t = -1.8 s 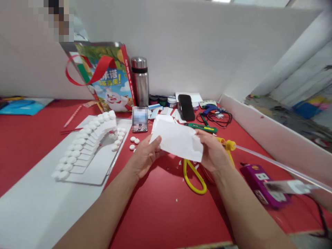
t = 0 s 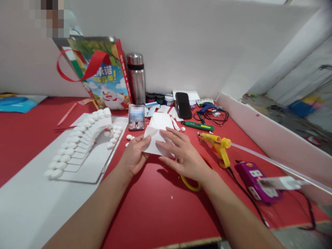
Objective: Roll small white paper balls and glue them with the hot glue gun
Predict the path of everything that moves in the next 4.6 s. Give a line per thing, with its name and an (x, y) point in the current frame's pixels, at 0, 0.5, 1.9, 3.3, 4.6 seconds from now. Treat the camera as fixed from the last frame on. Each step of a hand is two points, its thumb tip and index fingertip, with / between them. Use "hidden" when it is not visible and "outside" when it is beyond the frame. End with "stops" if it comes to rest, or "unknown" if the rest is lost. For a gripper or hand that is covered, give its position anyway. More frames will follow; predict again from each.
white tissue paper sheet: (156, 142) (164, 148) (174, 154) (184, 141) (183, 143)
left hand: (156, 135)/(156, 133) (158, 139)/(160, 139) (159, 142)/(164, 142) (157, 137)/(160, 139) (161, 145)/(167, 140)
right hand: (165, 155)/(157, 144) (181, 132)/(173, 130) (179, 143)/(176, 143) (187, 133)/(189, 135) (185, 134)/(186, 136)

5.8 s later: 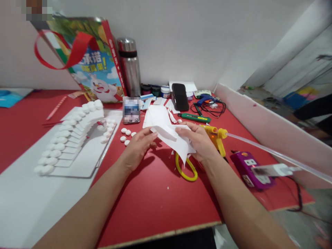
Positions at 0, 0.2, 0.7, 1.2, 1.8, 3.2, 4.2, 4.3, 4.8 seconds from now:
white tissue paper sheet: (172, 140) (170, 146) (173, 149) (174, 146) (173, 153) (180, 166) (187, 164) stops
left hand: (158, 132)/(161, 131) (157, 129)/(159, 134) (162, 137)/(163, 134) (157, 140)/(160, 135) (158, 140)/(159, 137) (163, 145)/(163, 144) (161, 147)/(161, 151) (163, 147)/(160, 152) (163, 137)/(162, 152)
right hand: (174, 130)/(178, 129) (169, 134)/(172, 134) (167, 138)/(168, 138) (177, 142)/(168, 136) (183, 121)/(173, 124) (158, 148)/(158, 151) (165, 144)/(171, 149) (165, 143)/(172, 146) (165, 144)/(167, 149)

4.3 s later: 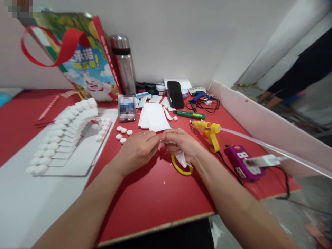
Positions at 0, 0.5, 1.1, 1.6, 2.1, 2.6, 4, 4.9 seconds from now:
white tissue paper sheet: (181, 158) (181, 158) (181, 159) (153, 140) (157, 137) (176, 161) (172, 159) (174, 151)
left hand: (158, 143)/(156, 148) (159, 133)/(158, 148) (159, 140)/(157, 147) (154, 134)/(154, 149) (157, 137)/(154, 145) (152, 140)/(153, 145) (157, 137)/(164, 138) (156, 134)/(159, 135)
right hand: (160, 139)/(167, 142) (161, 139)/(162, 145) (161, 140)/(163, 145) (161, 141)/(159, 147) (161, 139)/(163, 146) (158, 137)/(161, 148) (158, 136)/(158, 141) (159, 131)/(162, 138)

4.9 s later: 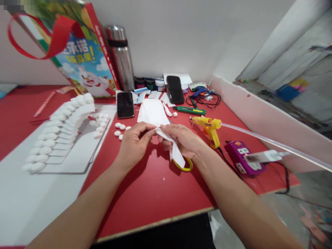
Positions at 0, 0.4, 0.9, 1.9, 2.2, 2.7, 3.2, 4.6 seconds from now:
white tissue paper sheet: (174, 147) (174, 147) (174, 153) (174, 155) (173, 155) (158, 129) (169, 148) (157, 127)

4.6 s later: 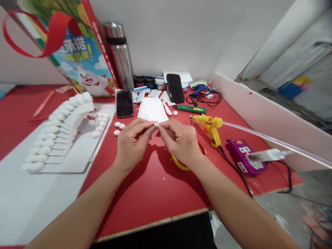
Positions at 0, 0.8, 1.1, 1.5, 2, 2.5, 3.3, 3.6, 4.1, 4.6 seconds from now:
white tissue paper sheet: (157, 126) (176, 146) (162, 129) (171, 152) (159, 127) (172, 140) (165, 130) (163, 129) (171, 138) (171, 137)
right hand: (158, 129)/(158, 131) (158, 127)/(161, 129) (156, 127)/(163, 131) (156, 125)/(161, 129) (157, 129)/(160, 132) (161, 121)/(157, 130) (158, 127)/(161, 130) (159, 129)/(163, 133) (168, 119)/(158, 131) (162, 123)/(160, 129)

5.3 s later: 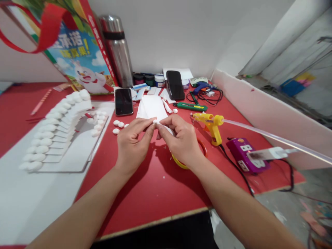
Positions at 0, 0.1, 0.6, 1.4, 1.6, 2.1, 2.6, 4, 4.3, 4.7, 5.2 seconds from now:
white tissue paper sheet: (163, 127) (163, 127) (158, 126) (163, 127) (162, 127) (158, 126) (165, 137) (161, 128) (161, 127) (161, 128) (159, 126)
right hand: (156, 125)/(160, 130) (157, 125)/(160, 130) (155, 128)/(160, 132) (157, 127)/(163, 131) (157, 129)/(159, 133) (159, 129)/(162, 134) (165, 118)/(157, 124) (155, 126)/(151, 125) (157, 127)/(158, 133) (159, 126)/(158, 135) (157, 127)/(157, 132)

